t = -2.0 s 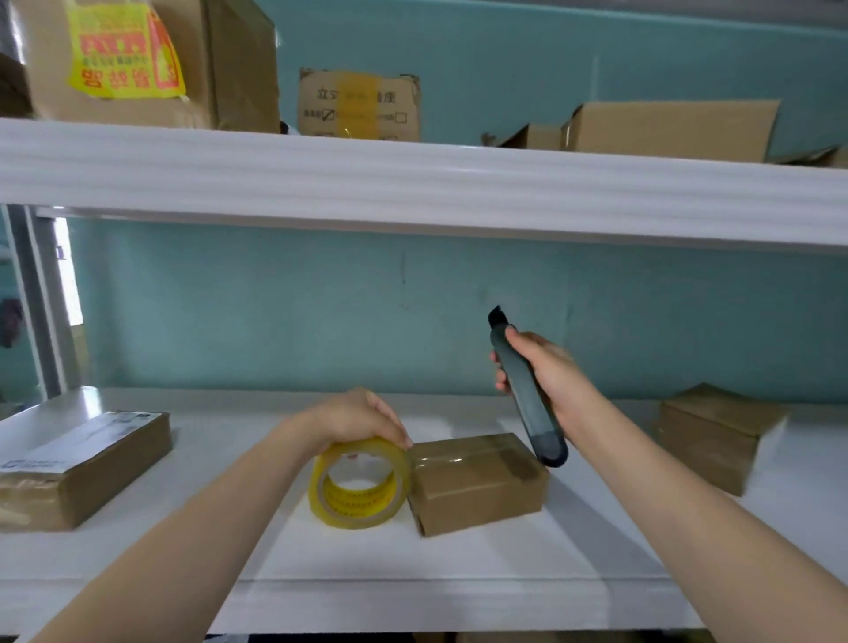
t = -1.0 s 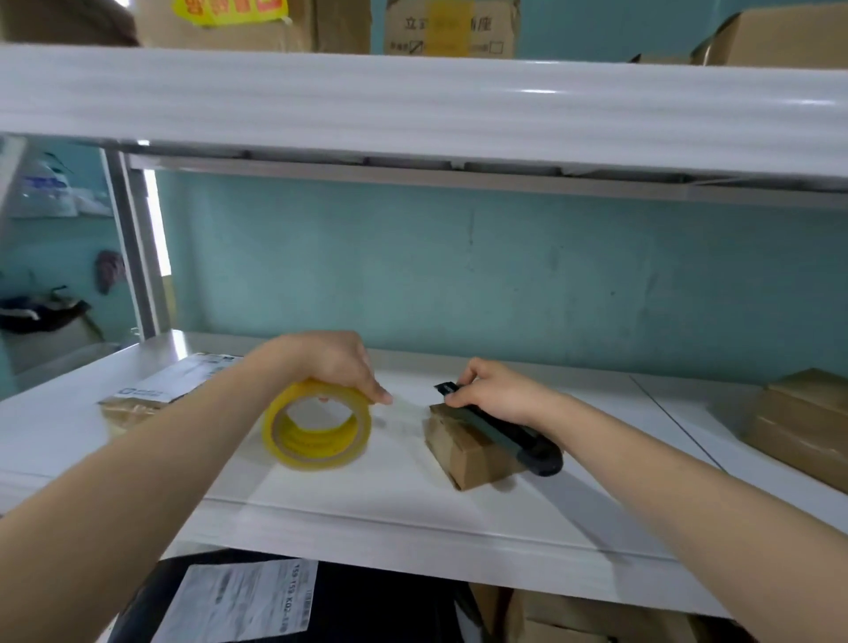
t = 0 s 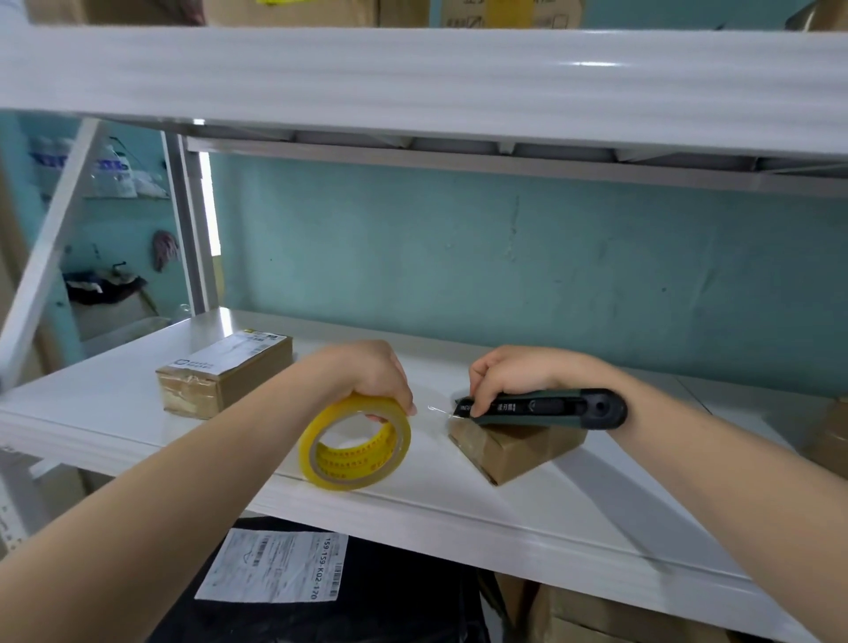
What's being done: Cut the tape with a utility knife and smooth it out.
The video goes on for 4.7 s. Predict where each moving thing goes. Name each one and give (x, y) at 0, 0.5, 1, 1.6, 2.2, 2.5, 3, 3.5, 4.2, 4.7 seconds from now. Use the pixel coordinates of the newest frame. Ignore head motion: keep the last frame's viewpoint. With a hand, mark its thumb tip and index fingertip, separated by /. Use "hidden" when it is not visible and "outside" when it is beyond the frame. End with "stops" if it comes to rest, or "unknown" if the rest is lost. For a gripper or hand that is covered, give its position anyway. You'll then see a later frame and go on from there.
yellowish roll of clear tape: (355, 441) (349, 435) (345, 435) (345, 427) (316, 421) (336, 414) (352, 392) (366, 397) (435, 379) (459, 374)
black utility knife: (541, 408) (554, 416) (549, 437) (521, 431) (551, 398) (522, 401) (495, 456) (614, 405) (663, 489) (663, 489)
small narrow cardboard box: (511, 444) (505, 443) (489, 437) (476, 431) (498, 431) (495, 415) stops
left hand: (417, 407)/(405, 409) (406, 398)/(397, 401) (400, 398)/(395, 401) (395, 392)/(392, 395) (369, 386)/(366, 389) (379, 371)/(373, 371) (378, 340)/(375, 344) (396, 350)/(388, 351) (479, 338)/(469, 338) (505, 333)/(495, 333)
right hand: (469, 413)/(480, 401) (471, 411)/(484, 409) (478, 392)/(491, 393) (466, 379)/(475, 379) (468, 407)/(479, 405) (475, 359)/(484, 364) (441, 391)/(452, 393) (604, 357)/(612, 361) (575, 333)/(573, 336) (544, 348)/(537, 304)

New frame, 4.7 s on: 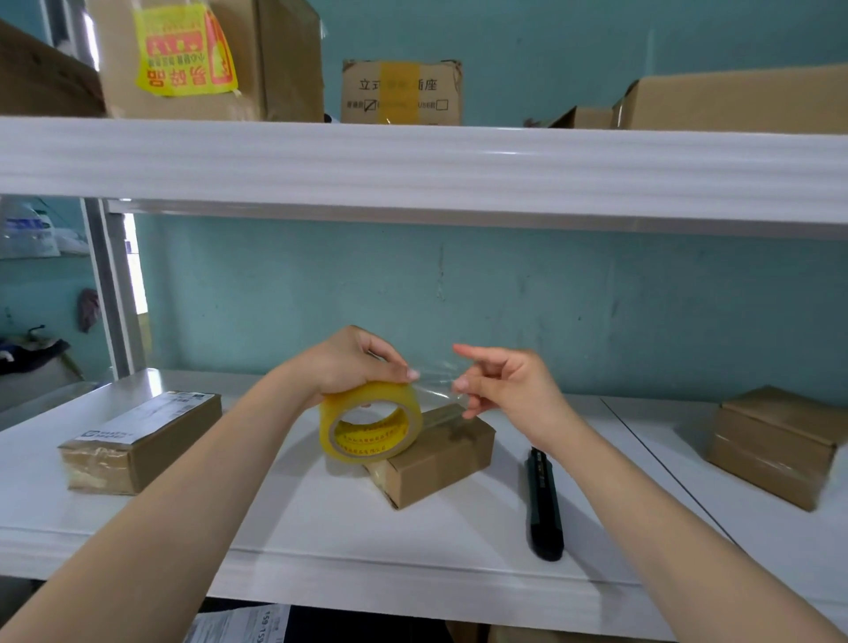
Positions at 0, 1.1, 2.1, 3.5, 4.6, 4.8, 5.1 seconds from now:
yellowish roll of clear tape: (370, 420) (374, 414) (308, 440) (296, 437) stops
small narrow cardboard box: (432, 456) (432, 456) (428, 453) (445, 411) (449, 456) stops
left hand: (420, 375)/(413, 376) (433, 371)/(424, 362) (345, 454)/(339, 422) (422, 386)/(430, 417) (400, 369)/(396, 350) (404, 351)/(401, 332) (428, 343)/(427, 325)
right hand: (458, 386)/(450, 345) (458, 386)/(458, 391) (473, 425)/(466, 412) (436, 446)/(472, 399) (501, 377)/(496, 364) (543, 371)/(537, 360) (580, 366)/(578, 357)

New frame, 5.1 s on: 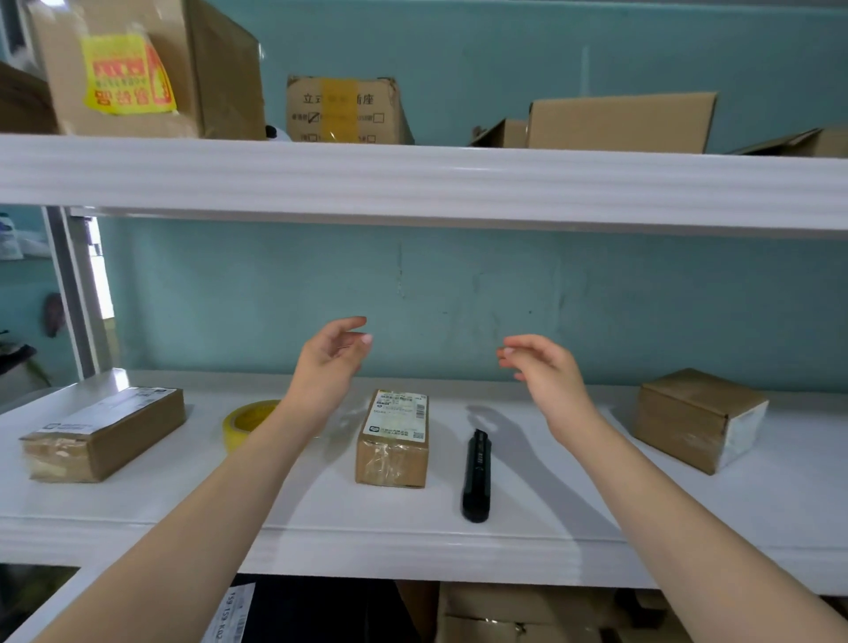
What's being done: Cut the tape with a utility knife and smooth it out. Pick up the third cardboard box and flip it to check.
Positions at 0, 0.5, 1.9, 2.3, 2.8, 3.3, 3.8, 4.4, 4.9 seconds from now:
cardboard box with a hole and a white-blue label: (698, 419) (698, 419) (689, 420) (690, 401) (710, 397) (722, 371) (698, 376) (695, 386) (692, 418)
left hand: (368, 334)/(368, 318) (447, 367)/(450, 347) (728, 456)/(663, 401) (740, 367)/(689, 353) (760, 322)/(712, 333) (770, 367)/(696, 350) (691, 376)/(690, 359) (733, 379)/(680, 379) (666, 357)/(664, 387)
right hand: (505, 351)/(501, 344) (638, 378)/(631, 369) (790, 435)/(764, 396) (778, 412)/(755, 361) (792, 379)/(742, 344) (818, 360)/(767, 340) (790, 365)/(785, 343) (794, 377)/(789, 363) (789, 393)/(735, 394)

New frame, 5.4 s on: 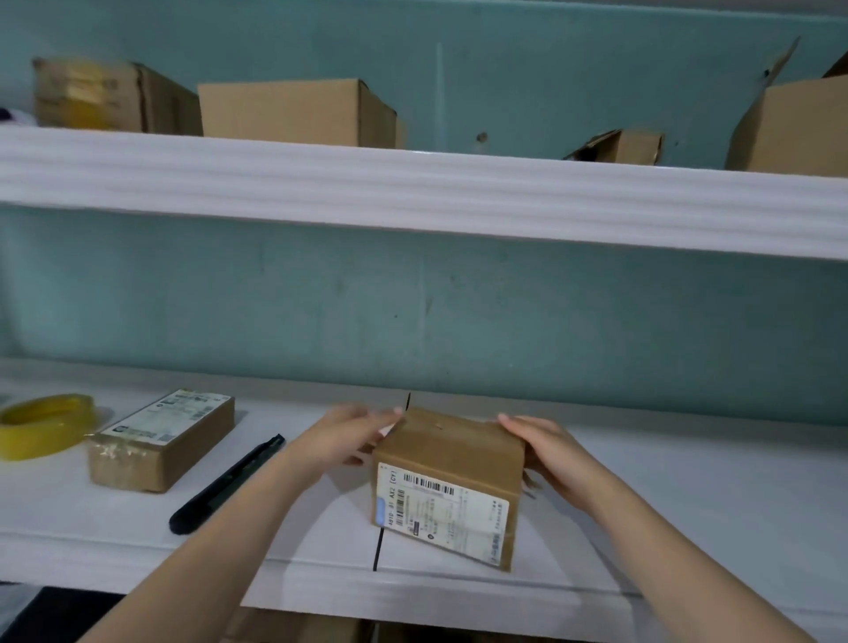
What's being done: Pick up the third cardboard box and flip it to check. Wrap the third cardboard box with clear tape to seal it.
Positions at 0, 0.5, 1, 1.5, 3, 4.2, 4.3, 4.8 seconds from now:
yellowish roll of clear tape: (45, 426) (45, 426) (45, 426) (45, 426) outside (61, 413) (93, 423) (187, 420)
left hand: (402, 410)/(389, 433) (197, 352)/(200, 342) outside outside outside (69, 373)/(30, 388) (77, 372)/(56, 395) (180, 388)/(200, 395)
right hand: (497, 419)/(481, 433) (345, 344)/(343, 346) (126, 354)/(119, 358) (104, 375)/(89, 378) (46, 386)/(43, 393) (207, 365)/(191, 384) (242, 359)/(229, 377) (351, 400)/(343, 426)

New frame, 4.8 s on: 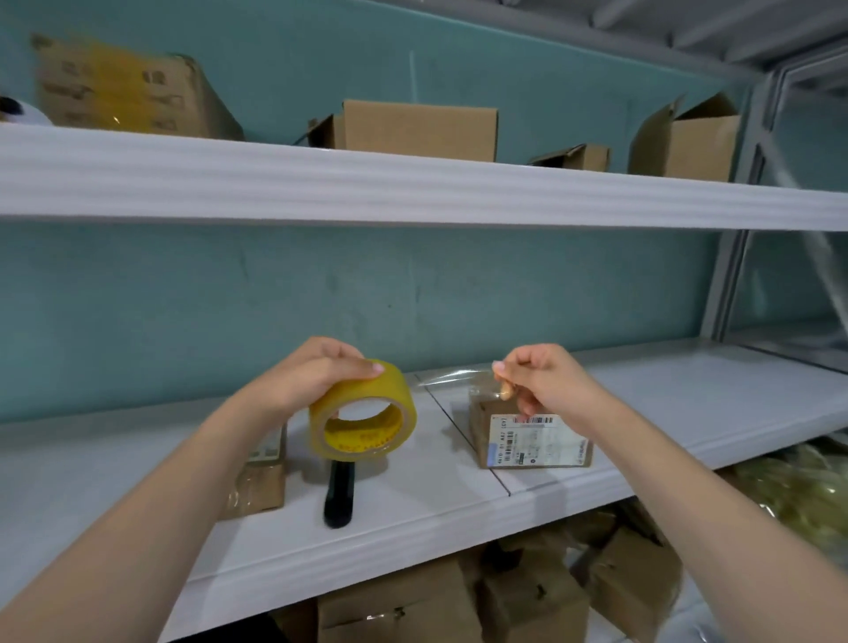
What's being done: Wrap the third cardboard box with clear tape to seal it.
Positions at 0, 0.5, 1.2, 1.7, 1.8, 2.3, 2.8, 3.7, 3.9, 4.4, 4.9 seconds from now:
yellowish roll of clear tape: (362, 411) (504, 413) (435, 379) (446, 396) (449, 408) (429, 393) (436, 391) (444, 430) (443, 432) (445, 432) (451, 431)
left hand: (388, 376)/(372, 385) (510, 385)/(486, 389) (496, 345)/(457, 355) (506, 367)/(467, 378) (503, 383)/(480, 391) (476, 357)/(476, 360) (473, 366)/(443, 358) (476, 398)/(461, 396) (469, 398)/(459, 394) (470, 398)/(461, 395) (481, 394)/(471, 405)
right hand: (492, 364)/(502, 382) (584, 339)/(601, 354) (589, 362)/(606, 373) (589, 370)/(600, 374) (587, 367)/(599, 372) (573, 346)/(590, 354) (582, 367)/(595, 376) (582, 395)/(576, 399) (578, 371)/(555, 343) (529, 403)/(515, 365) (509, 437)/(478, 377)

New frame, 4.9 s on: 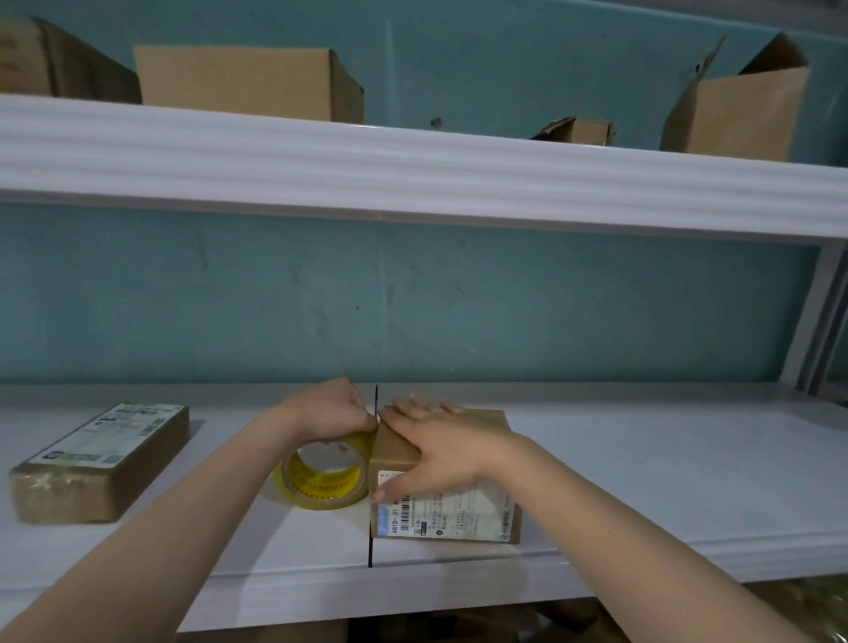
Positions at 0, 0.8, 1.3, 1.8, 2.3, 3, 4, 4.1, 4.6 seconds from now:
yellowish roll of clear tape: (325, 467) (294, 421) (323, 453) (347, 450) (356, 448) (319, 433) (313, 487) (315, 486) (331, 480)
cardboard box with a hole and a white-blue label: (445, 477) (440, 439) (443, 457) (456, 463) (465, 464) (438, 448) (447, 467) (449, 472) (455, 476)
left hand: (375, 426)/(353, 439) (367, 354)/(328, 396) (388, 385)/(356, 423) (403, 381)/(377, 409) (414, 383)/(411, 387) (370, 372)/(324, 401) (398, 426)/(346, 453) (401, 426)/(346, 452) (417, 424)/(363, 436)
right hand: (376, 490)/(380, 405) (424, 447)/(414, 351) (446, 458)/(444, 368) (414, 426)/(421, 363) (413, 479)/(420, 402) (453, 451)/(438, 366) (469, 473)/(455, 382) (448, 497)/(438, 377) (396, 514)/(407, 401)

